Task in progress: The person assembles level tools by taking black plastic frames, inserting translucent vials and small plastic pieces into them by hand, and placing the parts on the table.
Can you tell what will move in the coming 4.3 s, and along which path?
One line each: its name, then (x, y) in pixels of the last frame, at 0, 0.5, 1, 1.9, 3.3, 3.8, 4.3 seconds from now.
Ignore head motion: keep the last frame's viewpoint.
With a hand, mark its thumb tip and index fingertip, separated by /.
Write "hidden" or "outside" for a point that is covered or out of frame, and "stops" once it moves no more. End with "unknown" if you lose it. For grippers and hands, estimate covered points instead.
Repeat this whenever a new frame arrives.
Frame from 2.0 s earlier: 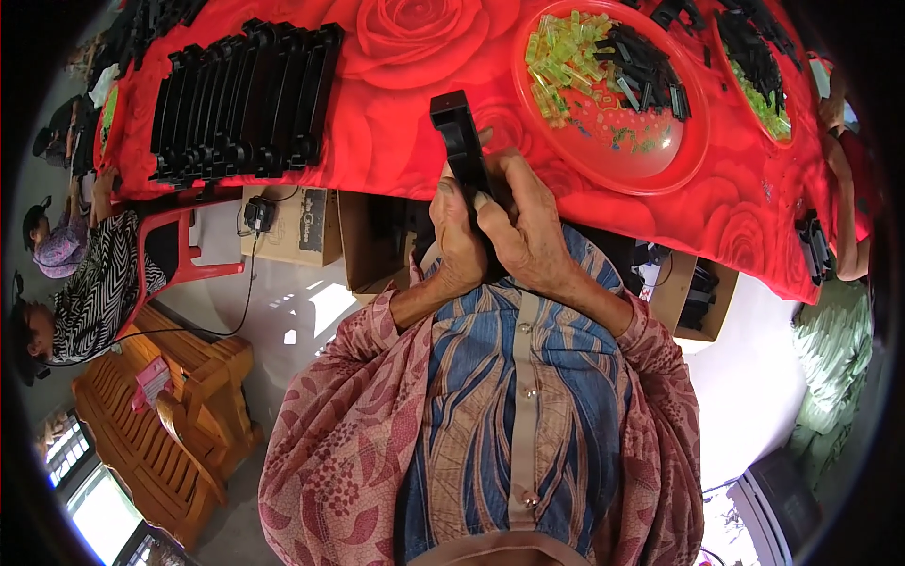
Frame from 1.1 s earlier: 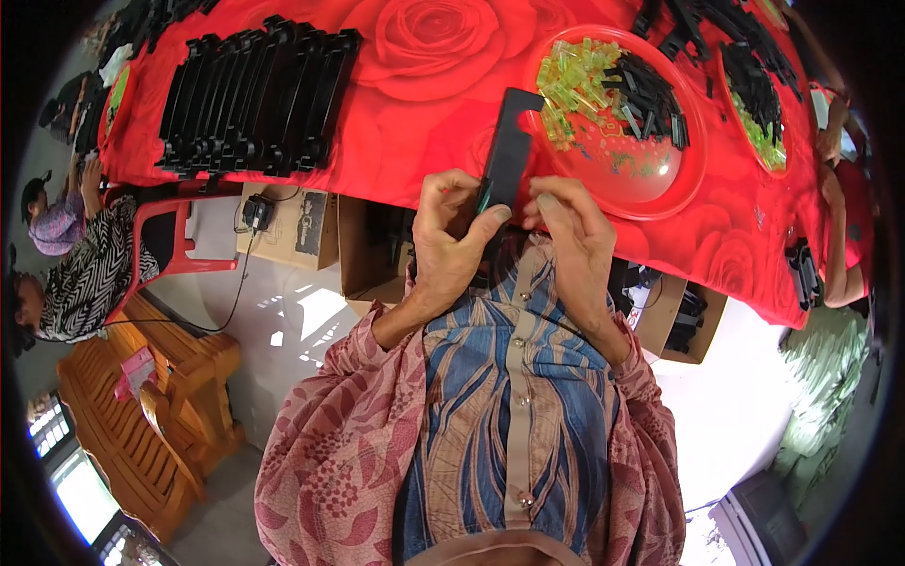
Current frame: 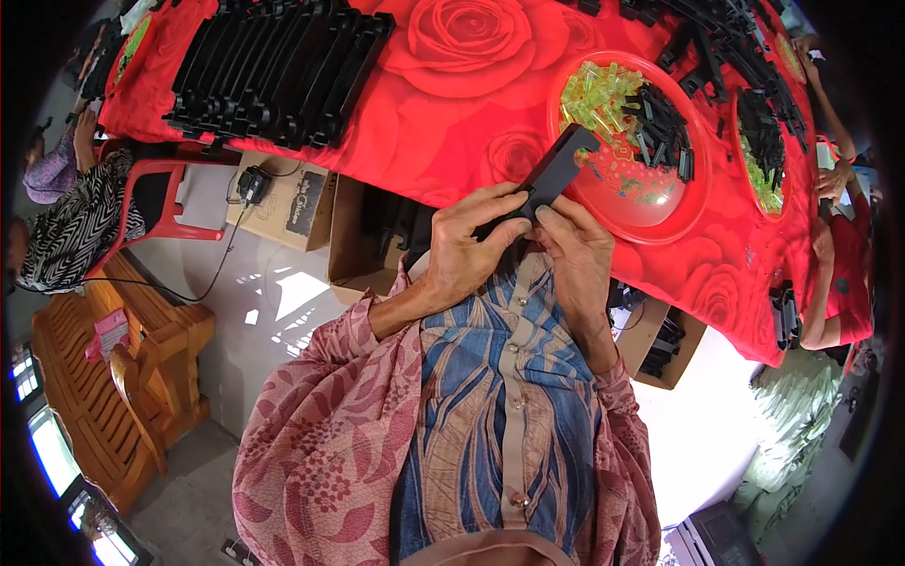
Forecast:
black plastic level frame: (536, 191) (541, 189) (532, 185) (533, 183) (549, 216) (551, 218) (530, 183)
left hand: (521, 226)/(522, 195) (527, 224)/(528, 194) (512, 203)/(518, 176) (519, 214)/(519, 176) (532, 222)/(545, 221) (535, 214)/(554, 220) (509, 183)/(534, 174)
right hand: (545, 213)/(541, 194) (548, 211)/(545, 190) (544, 215)/(543, 186) (536, 223)/(538, 185) (564, 182)/(588, 146) (586, 174)/(611, 137) (531, 200)/(556, 156)

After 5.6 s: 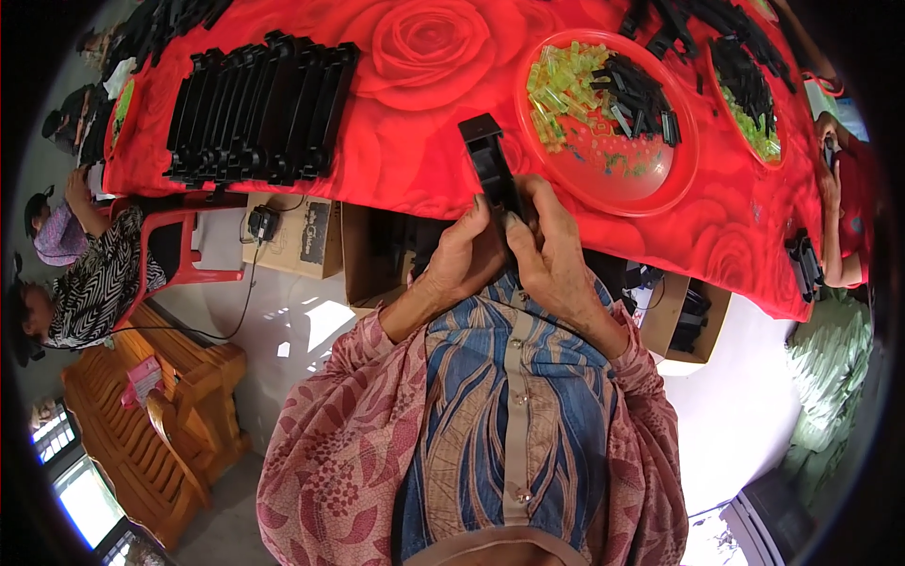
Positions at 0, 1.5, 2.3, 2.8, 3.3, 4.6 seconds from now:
black plastic level frame: (501, 191) (493, 194) (491, 186) (494, 190) (471, 195) (488, 194)
left hand: (464, 197)/(516, 190) (473, 173)/(492, 159) (477, 179)/(490, 158) (474, 165)/(495, 156) (436, 152)/(471, 148) (455, 166)/(492, 148)
right hand: (510, 222)/(512, 190) (503, 223)/(496, 194) (501, 206)/(504, 182) (498, 214)/(509, 194) (497, 226)/(506, 189) (497, 205)/(510, 169)

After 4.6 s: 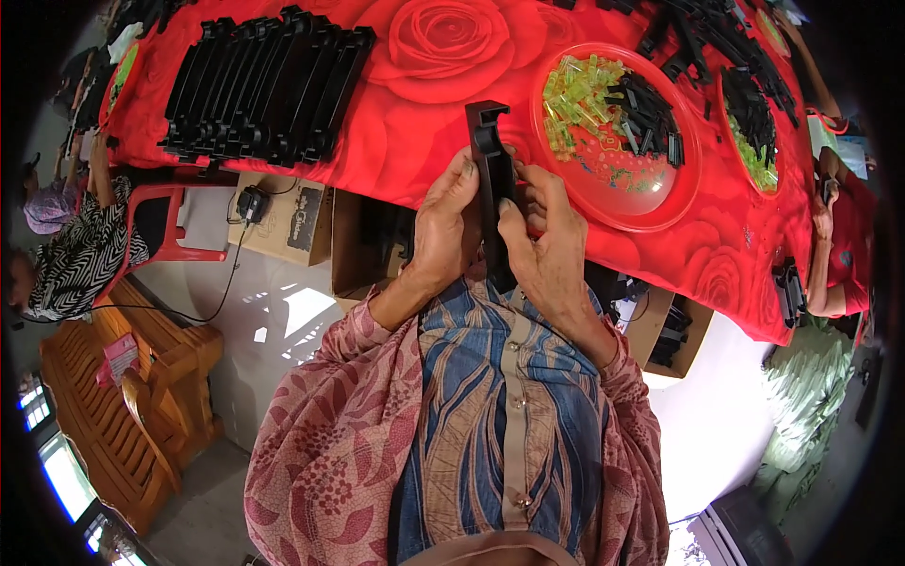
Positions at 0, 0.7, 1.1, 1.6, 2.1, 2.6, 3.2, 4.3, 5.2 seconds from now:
black plastic level frame: (496, 195) (479, 200) (484, 208) (467, 202) (467, 204) (466, 200) (449, 195) (523, 208) (523, 235)
left hand: (467, 164)/(504, 150) (419, 115)/(489, 131) (428, 126)/(503, 143) (398, 115)/(471, 124) (396, 122)/(468, 132) (391, 124)/(463, 132) (368, 116)/(428, 120) (383, 169)/(457, 153) (500, 243)/(509, 224)
right hand: (504, 207)/(520, 173) (489, 224)/(503, 210) (490, 234)/(508, 221) (483, 233)/(501, 226) (480, 244)/(501, 235) (474, 229)/(496, 225) (461, 238)/(477, 218) (585, 208)/(615, 163) (549, 221)/(566, 179)

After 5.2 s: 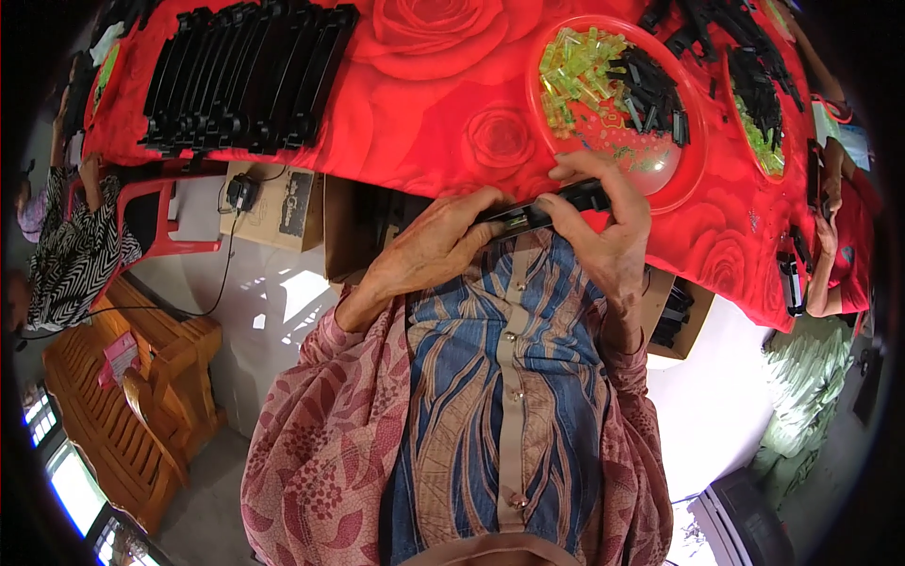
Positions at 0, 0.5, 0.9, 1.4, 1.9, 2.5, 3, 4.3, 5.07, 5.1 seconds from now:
black plastic level frame: (518, 219) (515, 228) (523, 229) (542, 228) (471, 176) (484, 177) (503, 154) (518, 169) (529, 176) (533, 178)
small black plastic insert: hidden hidden hidden hidden hidden (631, 116) (632, 146) (556, 170) (587, 188) (591, 189)
left hand: (494, 227)/(503, 206) (496, 237)/(508, 216) (503, 238)/(514, 224) (530, 243)/(530, 231) (449, 148)/(492, 170) (466, 153)/(501, 160) (529, 172)/(522, 137) (493, 141)/(539, 147) (528, 202)/(523, 152) (529, 206)/(524, 154)
right hand: (545, 204)/(563, 159) (539, 212)/(548, 178) (548, 216)/(561, 183) (563, 219)/(582, 180) (634, 130)/(642, 116) (630, 125)/(640, 106) (644, 141)/(644, 116) (573, 190)/(568, 163) (601, 201)/(602, 176) (600, 201)/(601, 176)

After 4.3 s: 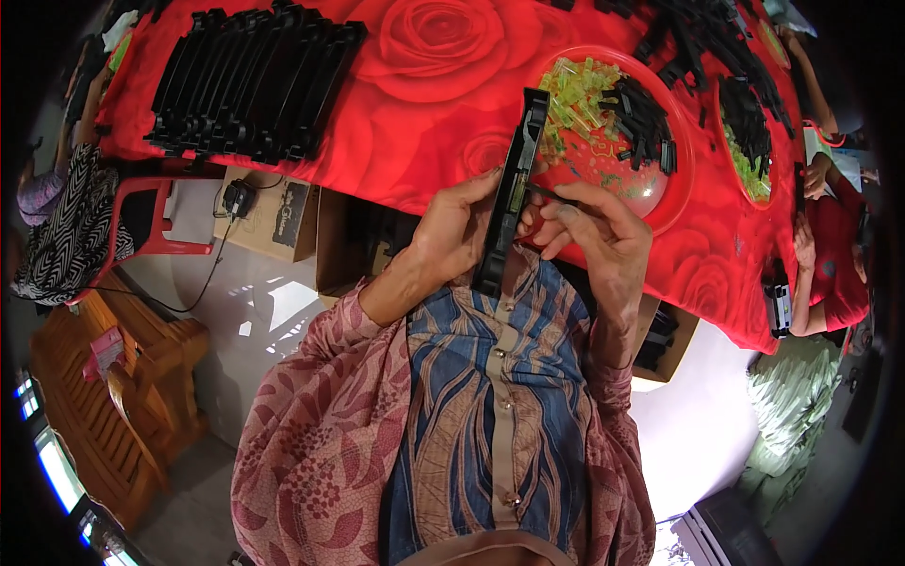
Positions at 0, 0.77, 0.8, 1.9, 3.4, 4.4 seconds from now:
black plastic level frame: (512, 192) (522, 200) (527, 202) (512, 229) (531, 235) (518, 228)
small black plastic insert: (549, 195) (576, 213) (580, 214) (536, 235) (555, 226) (521, 234)
left hand: (490, 165)/(533, 172) (520, 225)/(518, 177) (521, 228)/(519, 179) (492, 170)/(553, 215) (505, 256)/(523, 237) (500, 251)/(514, 235)
right hand: (564, 215)/(560, 189) (590, 226)/(592, 202) (588, 226)/(590, 202) (545, 250)/(548, 232) (565, 231)/(577, 217) (530, 236)/(535, 230)

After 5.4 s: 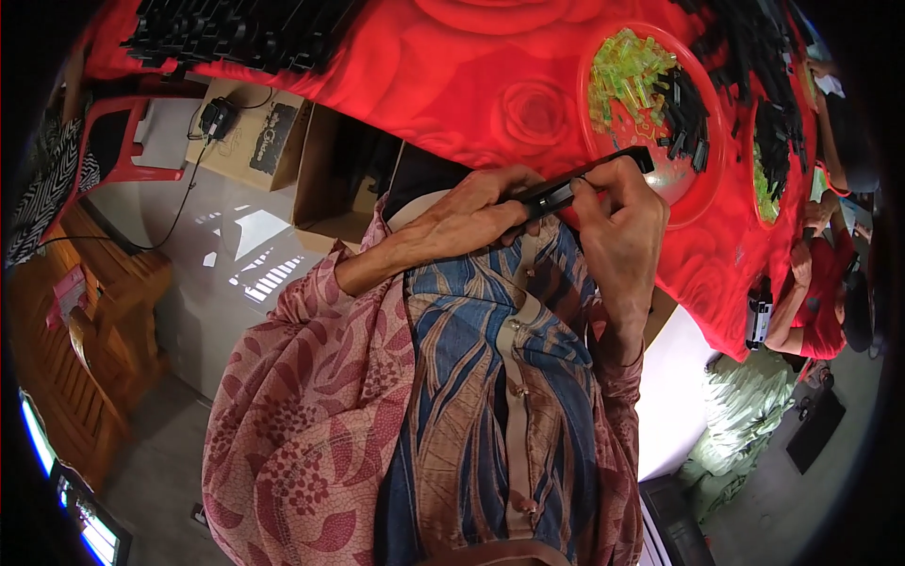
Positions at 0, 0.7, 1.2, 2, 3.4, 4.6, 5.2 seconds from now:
right hand: (584, 184)/(595, 186) (573, 189)/(578, 192) (564, 192)/(572, 194) (574, 193)/(584, 197) (575, 196)/(580, 190) (570, 206)/(576, 197) (692, 242)/(718, 224)

